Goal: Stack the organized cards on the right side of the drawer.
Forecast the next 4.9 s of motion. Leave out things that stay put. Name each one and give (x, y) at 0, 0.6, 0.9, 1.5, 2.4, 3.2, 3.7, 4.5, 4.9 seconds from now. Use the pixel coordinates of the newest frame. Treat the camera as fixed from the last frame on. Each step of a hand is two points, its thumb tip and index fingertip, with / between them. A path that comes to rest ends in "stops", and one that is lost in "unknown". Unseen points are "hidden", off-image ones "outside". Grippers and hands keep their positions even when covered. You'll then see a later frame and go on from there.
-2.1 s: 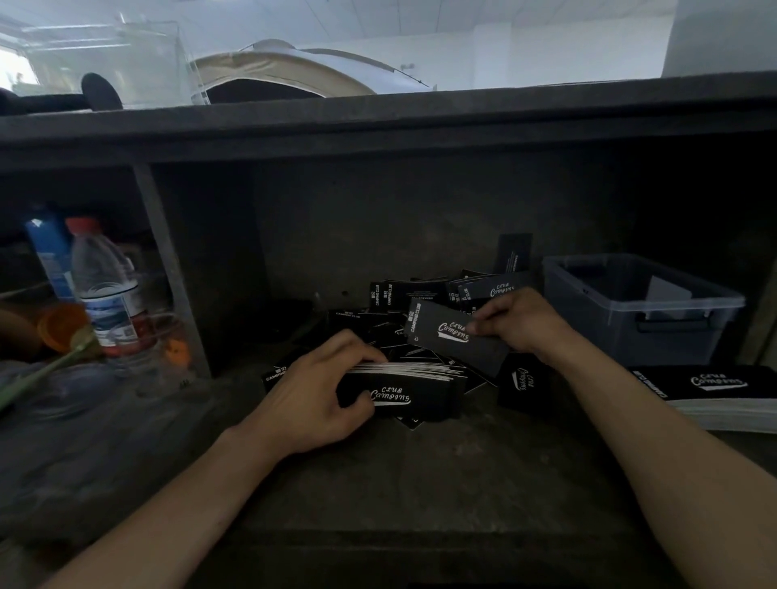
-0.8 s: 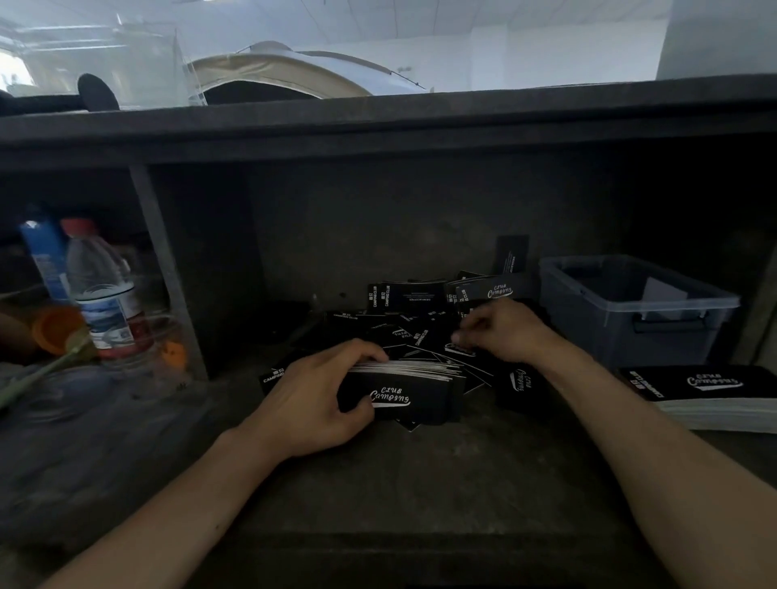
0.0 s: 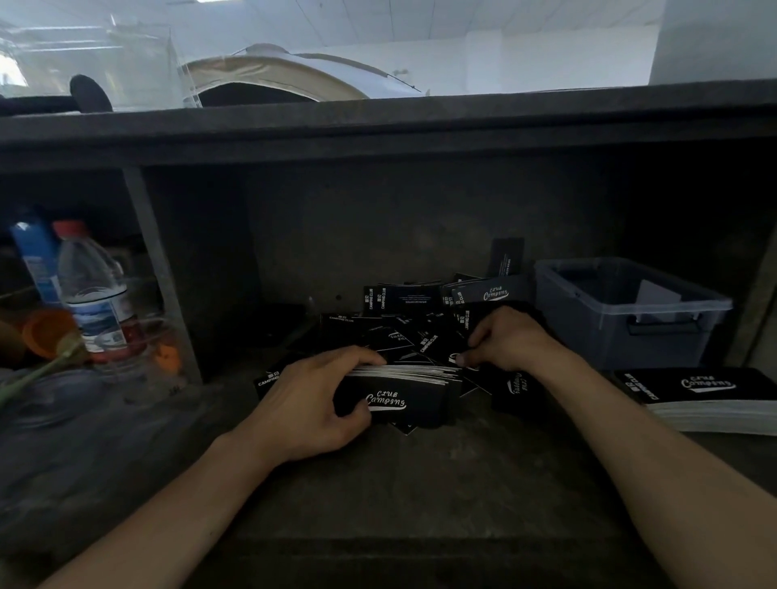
stack of black printed cards: (395, 392) (393, 394) (393, 394) (394, 394) (395, 393) (395, 393) (394, 393) (392, 383) (408, 373)
black card with white logo: hidden hidden hidden hidden hidden (444, 339) (446, 321) hidden hidden
left hand: (370, 405)/(385, 361) (371, 405)/(382, 360) (372, 405)/(381, 366) (371, 405)/(379, 370) (370, 406)/(382, 354) (371, 403)/(383, 364) (372, 404)/(379, 347) (370, 396)/(376, 351) (381, 375)/(395, 342)
right hand: (454, 365)/(470, 349) (441, 314)/(432, 315) (424, 363)/(440, 349) (438, 364)/(442, 335) (432, 358)/(418, 336) (456, 317)/(444, 320) (443, 305)/(446, 302) (429, 372)/(424, 346) (426, 370)/(417, 332)

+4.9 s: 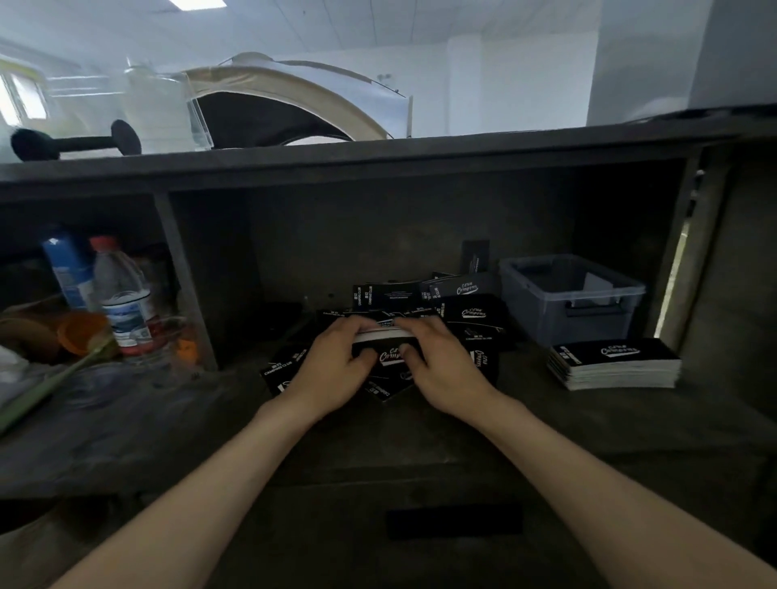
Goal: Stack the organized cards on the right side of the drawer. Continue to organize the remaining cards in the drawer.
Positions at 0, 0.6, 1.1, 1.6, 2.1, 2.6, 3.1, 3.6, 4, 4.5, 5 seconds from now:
stack of black printed cards: (387, 347) (430, 355) (624, 331) (600, 337) stops
bundle of black printed cards: hidden hidden hidden hidden hidden hidden (387, 343) (404, 334) (376, 315) (369, 330) (374, 324)
left hand: (367, 353)/(378, 327) (393, 353)/(396, 333) (577, 330)/(575, 319) (520, 316)/(508, 312) (358, 365)/(329, 323) (363, 303)/(329, 314) (366, 365)/(353, 340) (396, 340)/(392, 307) (381, 331)/(374, 313) (360, 340)/(357, 313) (365, 331)/(352, 328)
right hand: (403, 347)/(395, 318) (448, 347)/(443, 324) (641, 315)/(643, 310) (604, 305)/(598, 292) (387, 333)/(407, 313) (397, 356)/(392, 324) (399, 359)/(408, 333) (405, 295)/(418, 279) (394, 309)/(394, 300) (412, 351)/(400, 326) (437, 338)/(439, 318)

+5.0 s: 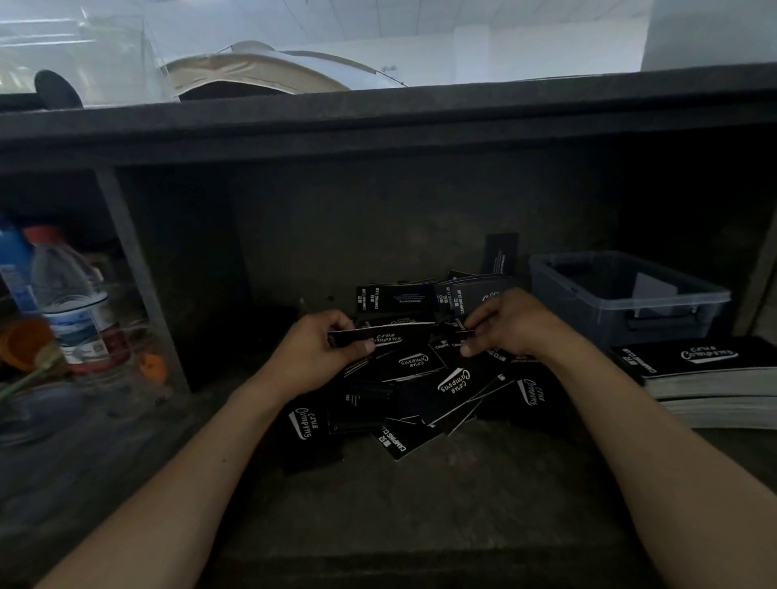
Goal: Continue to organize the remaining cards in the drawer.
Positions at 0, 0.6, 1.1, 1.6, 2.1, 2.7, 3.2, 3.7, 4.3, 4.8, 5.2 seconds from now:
bundle of black printed cards: (382, 338) (374, 344) (394, 352) (393, 349) (385, 343) (381, 342) (405, 374) (397, 389) (394, 387) (400, 381) (368, 368)
black card with white logo: (452, 384) (412, 358) (465, 286) (409, 345) hidden hidden hidden hidden hidden hidden hidden
black card with white logo: hidden (451, 395) (451, 395) (451, 395) (458, 399) (405, 329) hidden hidden hidden hidden hidden
black card with white logo: hidden hidden hidden hidden hidden hidden hidden (469, 360) (458, 309) (412, 361) hidden
left hand: (371, 346)/(354, 343) (396, 360)/(396, 339) (383, 355)/(379, 346) (389, 359)/(384, 342) (352, 346)/(373, 325) (377, 332)/(380, 327) (379, 366)/(391, 359) (373, 399)/(376, 387) (370, 400)/(370, 381) (372, 387)/(367, 344) (340, 365)/(346, 359)
right hand: (462, 355)/(463, 329) (417, 301)/(432, 274) (465, 256)/(469, 240) (403, 347)/(407, 320) (450, 408)/(429, 368) (421, 333)/(426, 318) (455, 372)/(482, 348) (460, 379)/(467, 333) (455, 275)/(451, 264) (408, 345)/(406, 342) (480, 436)/(448, 393)

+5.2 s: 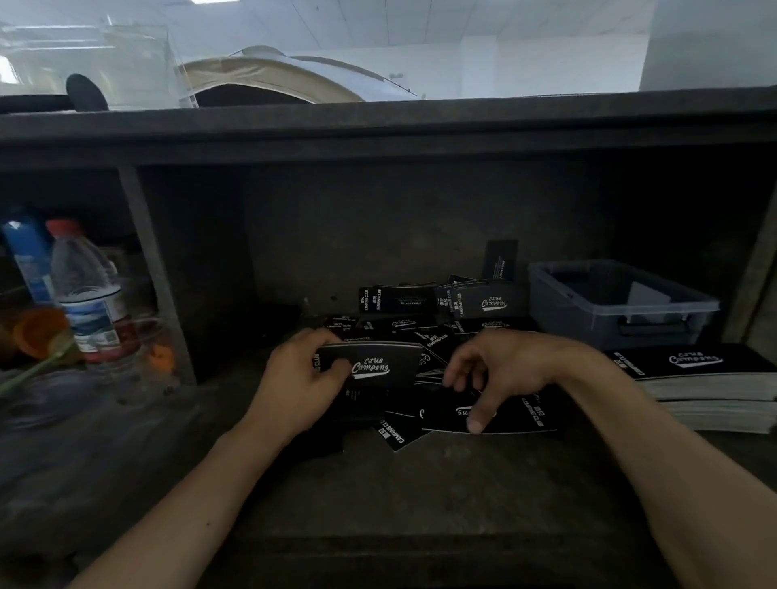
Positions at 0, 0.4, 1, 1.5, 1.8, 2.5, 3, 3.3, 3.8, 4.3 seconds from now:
bundle of black printed cards: (370, 364) (381, 375) (392, 378) (395, 379) (386, 378) (385, 380) (388, 382) (391, 378) (387, 373) (398, 380)
black card with white logo: (483, 412) (469, 313) hidden hidden hidden hidden hidden hidden hidden hidden
black card with white logo: hidden hidden (439, 342) (422, 343) hidden hidden hidden hidden hidden hidden
small bunch of black cards: hidden hidden hidden hidden hidden (439, 348) (440, 312) (415, 314) (422, 322) (444, 348)
left hand: (344, 360)/(349, 354) (351, 368)/(356, 358) (364, 381)/(377, 347) (370, 386)/(379, 351) (361, 384)/(370, 344) (364, 380)/(371, 360) (365, 382)/(374, 359) (368, 380)/(370, 351) (365, 379)/(374, 339) (375, 384)/(381, 346)
right hand: (475, 431)/(446, 390) (472, 309)/(479, 281) (444, 343)/(457, 348) (438, 340)/(428, 331) (454, 315)/(433, 303) (431, 346)/(448, 349) (451, 298)/(458, 242) (427, 312)/(429, 281) (418, 318)/(405, 282) (481, 362)/(458, 347)

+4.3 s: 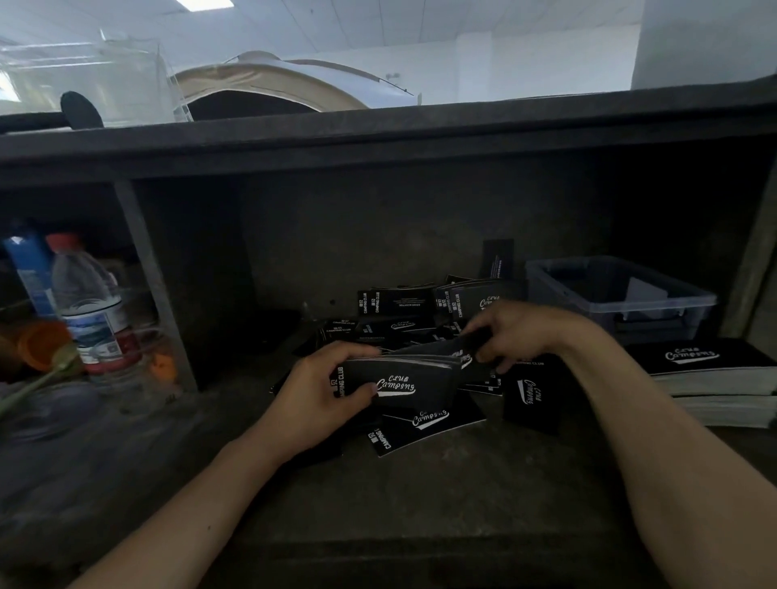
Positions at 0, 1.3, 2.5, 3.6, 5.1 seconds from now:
black card with small text: hidden (440, 328) (396, 357) hidden hidden
left hand: (373, 387)/(378, 350) (361, 389)/(359, 371) (369, 391)/(361, 324) (356, 384)/(371, 365) (359, 388)/(372, 357)
right hand: (478, 362)/(456, 348) (460, 332)/(460, 319) (393, 354)/(406, 360) (422, 319)/(432, 286) (448, 317)/(440, 315)

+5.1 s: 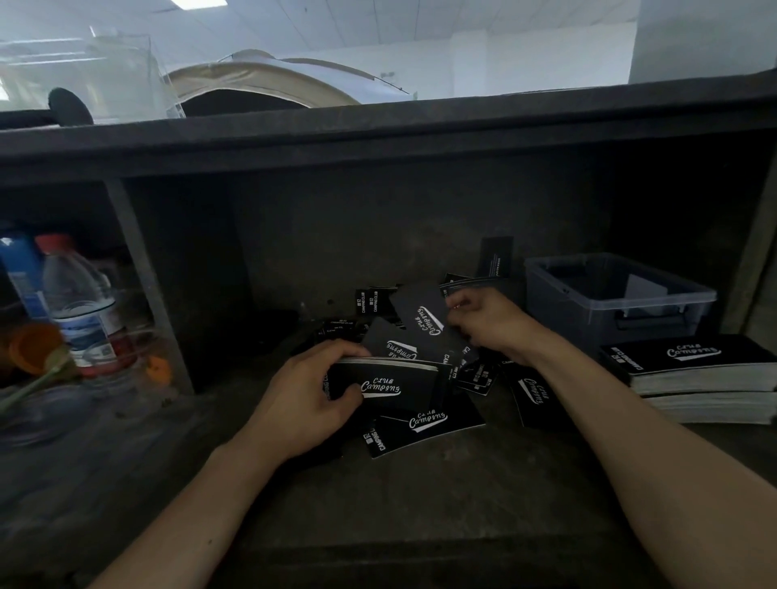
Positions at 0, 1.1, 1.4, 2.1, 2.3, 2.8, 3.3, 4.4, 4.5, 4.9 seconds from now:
bundle of black printed cards: (382, 385) (380, 376) (376, 375) (374, 377) (362, 377) (362, 448) (392, 432) (392, 392) (385, 390) (307, 363)
black card with white logo: (425, 423) (425, 423) (425, 423) (425, 423) (425, 423) (450, 434) hidden hidden hidden hidden
black card with white logo: hidden hidden hidden hidden hidden hidden hidden (437, 345) (412, 357) hidden
left hand: (357, 389)/(370, 357) (355, 381)/(368, 330) (354, 382)/(362, 332) (353, 383)/(365, 346) (340, 388)/(351, 350) (333, 464)/(349, 424) (368, 445)/(367, 400) (371, 402)/(377, 368) (365, 401)/(368, 361) (289, 378)/(295, 336)
right hand: (447, 316)/(439, 314) (422, 316)/(412, 265) (435, 342)/(426, 290) (420, 344)/(403, 348) (427, 349)/(417, 334) (449, 460)/(440, 405) (449, 398)/(421, 395) (448, 347)/(437, 327) (431, 358)/(422, 346) (397, 349)/(384, 345)

